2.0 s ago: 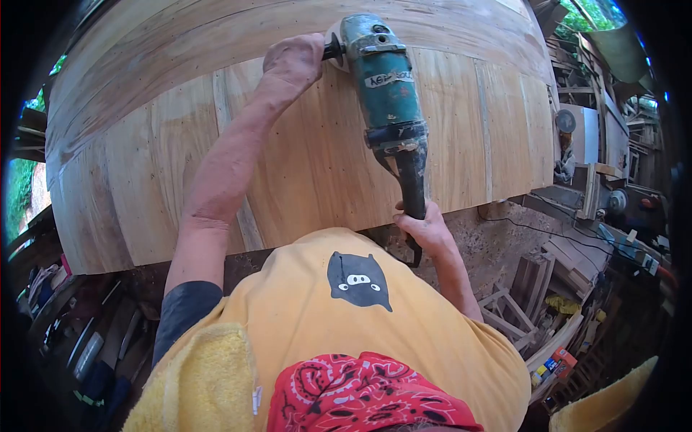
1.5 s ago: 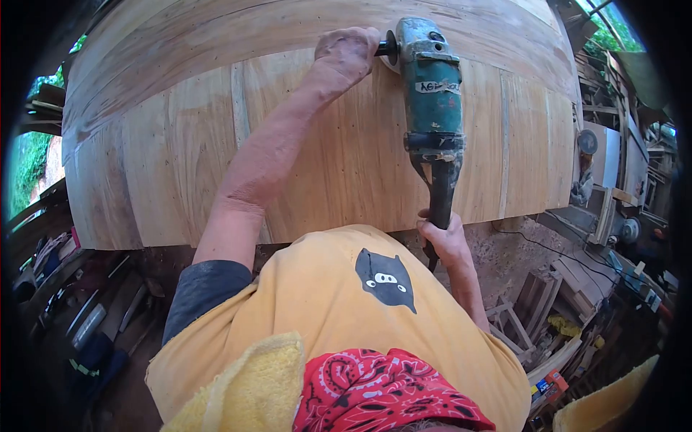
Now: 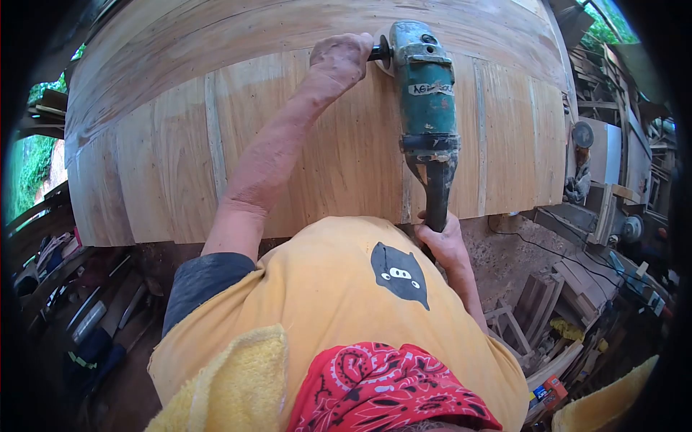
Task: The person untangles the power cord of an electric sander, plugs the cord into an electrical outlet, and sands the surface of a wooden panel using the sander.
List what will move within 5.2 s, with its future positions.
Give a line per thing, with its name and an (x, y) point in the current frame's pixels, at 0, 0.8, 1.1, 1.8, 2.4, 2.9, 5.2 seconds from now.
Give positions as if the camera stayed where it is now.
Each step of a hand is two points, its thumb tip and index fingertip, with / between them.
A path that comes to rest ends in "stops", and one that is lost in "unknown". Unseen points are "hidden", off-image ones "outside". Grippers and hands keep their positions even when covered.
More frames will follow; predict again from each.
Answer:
teal electric sander with black cord: (428, 120) (436, 109) (540, 132) (579, 150) (499, 83) (322, 33) (513, 82)
left hand: (356, 53)/(360, 46) (356, 57)/(348, 52) (498, 65)/(494, 60) (559, 93)/(559, 92) (428, 29)/(423, 25) (232, 34)/(229, 29) (440, 40)/(438, 35)
right hand: (419, 227)/(423, 219) (456, 210)/(458, 202) (528, 209)/(527, 204) (561, 206)/(558, 205) (509, 173)/(509, 169) (381, 112)/(388, 101) (524, 166)/(520, 156)

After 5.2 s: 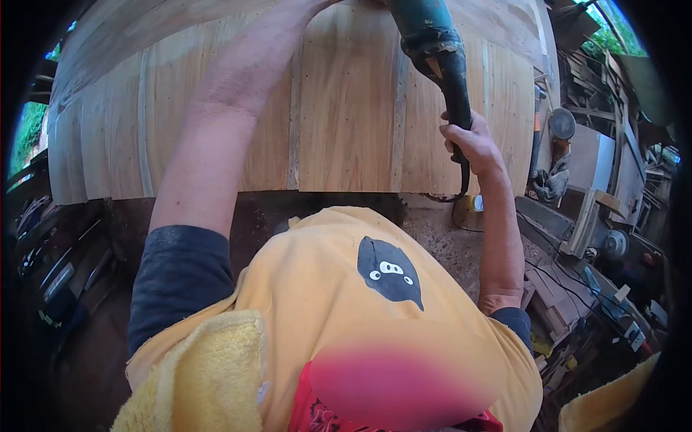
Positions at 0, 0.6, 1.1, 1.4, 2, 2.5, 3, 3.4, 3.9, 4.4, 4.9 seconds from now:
teal electric sander with black cord: (426, 22) outside outside outside (522, 19) outside (531, 54) (555, 70) (545, 50) (538, 25) (523, 3)
left hand: outside outside outside outside outside outside outside (518, 10)/(519, 11) outside outside outside
right hand: (445, 127)/(446, 118) (422, 87)/(425, 83) (403, 46)/(407, 46) (498, 62)/(498, 62) (518, 79)/(518, 80) (449, 30)/(453, 33) (518, 122)/(518, 120) (539, 129)/(541, 129) (537, 107)/(536, 107) (536, 82)/(536, 84) (530, 59)/(528, 60)

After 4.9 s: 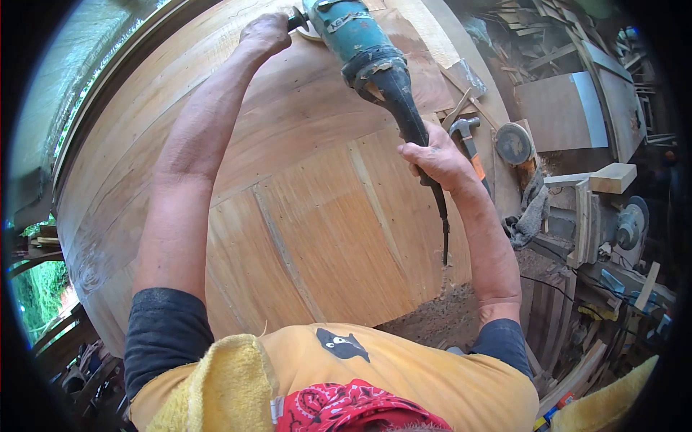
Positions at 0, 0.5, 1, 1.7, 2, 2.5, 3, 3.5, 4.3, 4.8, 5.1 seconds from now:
teal electric sander with black cord: (364, 50) (420, 50) (321, 71) (162, 152) (267, 75) (365, 65) (177, 134) (154, 150) (236, 121) (144, 205) (207, 172)
left hand: (279, 34)/(282, 29) (344, 17)/(350, 16) (249, 53)/(253, 51) (126, 165)/(127, 157) (202, 74)/(205, 66) (295, 28)/(304, 25) (141, 143)/(143, 138) (123, 166)/(122, 157) (185, 103)/(190, 99) (118, 218)/(114, 211) (150, 170)/(150, 162)
right hand: (401, 148)/(406, 138) (442, 146)/(444, 140) (357, 176)/(362, 166) (206, 213)/(221, 198) (313, 175)/(323, 166) (386, 178)/(390, 167) (226, 215)/(233, 203) (193, 216)/(204, 205) (277, 226)/(284, 210) (185, 261)/(194, 246) (262, 257)/(275, 243)

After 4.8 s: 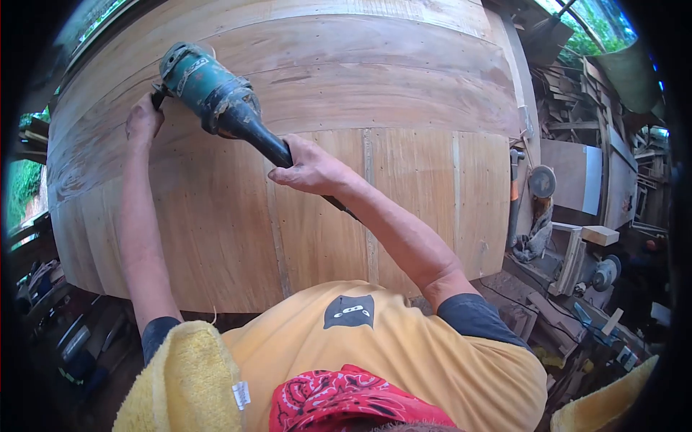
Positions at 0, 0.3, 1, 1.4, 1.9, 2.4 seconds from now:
teal electric sander with black cord: (220, 97) (342, 94) (527, 147) (439, 122) (215, 126) (363, 137)
left hand: (157, 107)/(154, 97) (249, 63)/(249, 56) (496, 84)/(498, 84) (365, 62)/(369, 59) (155, 133)/(148, 124) (276, 86)/(275, 71)
right hand: (275, 174)/(287, 162) (381, 196)/(390, 187) (508, 222)/(509, 217) (439, 224)/(441, 214) (279, 202)/(292, 196) (403, 272)/(404, 257)

